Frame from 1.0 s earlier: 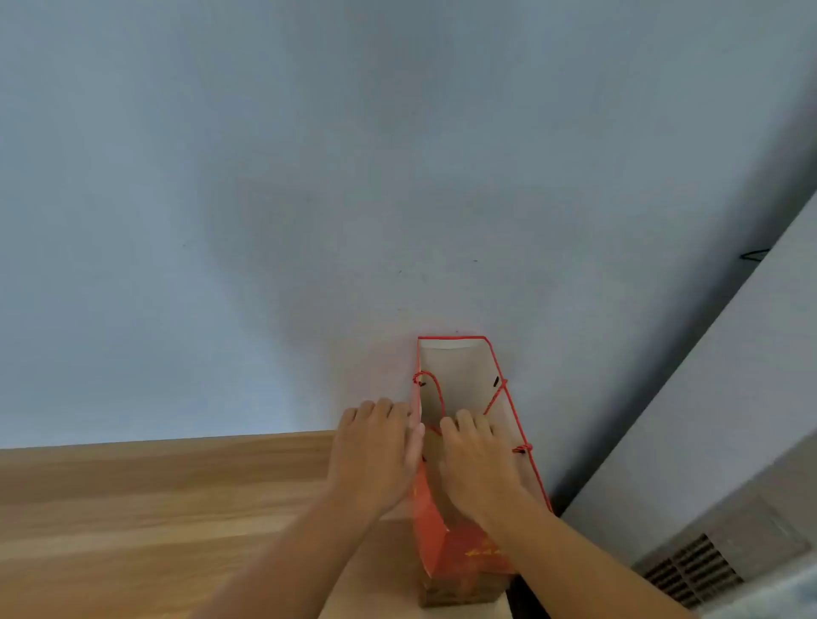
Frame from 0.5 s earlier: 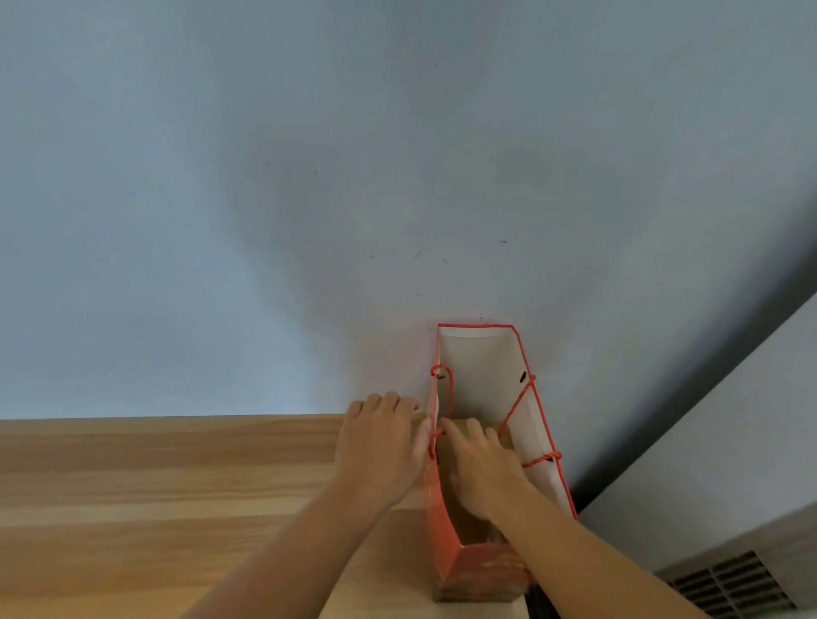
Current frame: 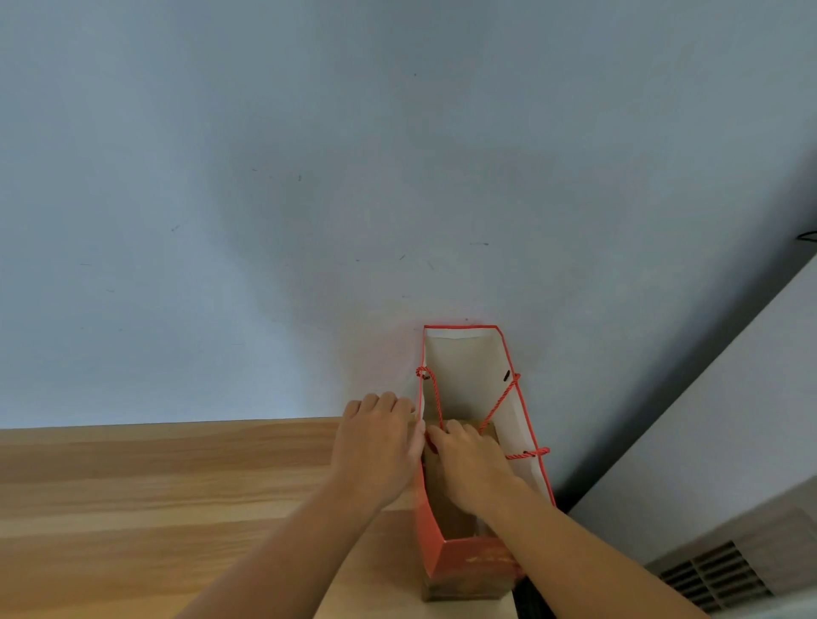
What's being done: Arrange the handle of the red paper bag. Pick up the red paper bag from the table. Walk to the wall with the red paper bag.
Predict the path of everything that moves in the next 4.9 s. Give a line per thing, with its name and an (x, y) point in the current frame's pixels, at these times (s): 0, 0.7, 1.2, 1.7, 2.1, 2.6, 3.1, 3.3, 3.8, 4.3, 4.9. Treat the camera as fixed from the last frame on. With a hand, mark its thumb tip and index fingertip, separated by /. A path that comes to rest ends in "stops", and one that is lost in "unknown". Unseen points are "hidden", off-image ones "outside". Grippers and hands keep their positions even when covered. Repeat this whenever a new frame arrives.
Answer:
red paper gift bag: (477, 472) (471, 487) (407, 482) (378, 470) (371, 514) outside hidden hidden hidden hidden hidden
left hand: (420, 420)/(411, 412) (484, 399)/(447, 376) (420, 375)/(416, 390) (370, 327)/(379, 325) (310, 352)/(324, 350) outside unknown
right hand: (442, 465)/(428, 431) (452, 335)/(446, 330) (436, 355)/(432, 352) (404, 351)/(431, 360) (352, 380)/(368, 375) outside unknown

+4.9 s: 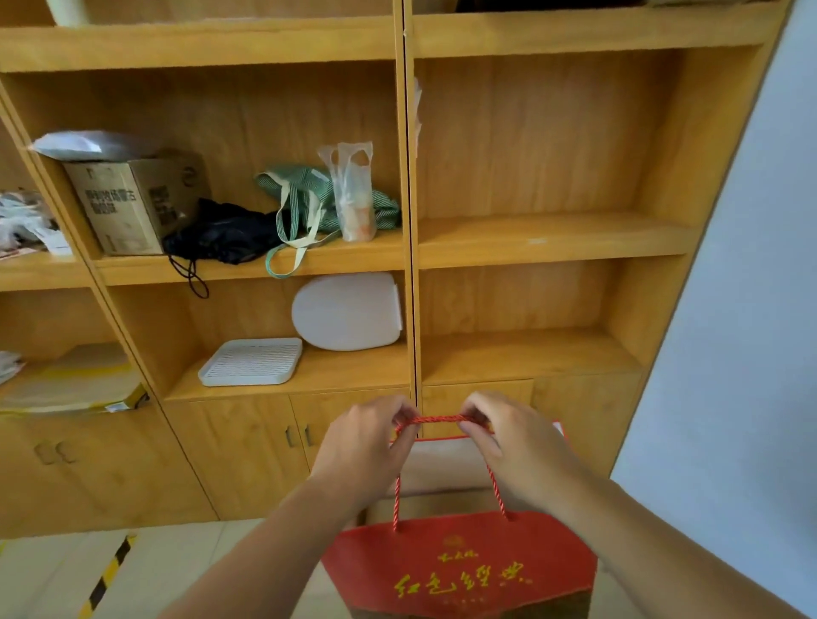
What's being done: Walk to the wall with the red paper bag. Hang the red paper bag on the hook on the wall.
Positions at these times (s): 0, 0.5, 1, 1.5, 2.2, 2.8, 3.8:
red paper gift bag: (460, 542) (427, 374) (555, 344) (686, 345) (748, 301) outside outside
left hand: (419, 422)/(421, 417) (435, 323)/(436, 323) (565, 306)/(566, 300) (700, 300)/(699, 298) (799, 256)/(795, 254) outside outside
right hand: (462, 418)/(462, 423) (461, 324)/(462, 327) (596, 306)/(596, 312) (740, 303)/(736, 310) outside outside outside

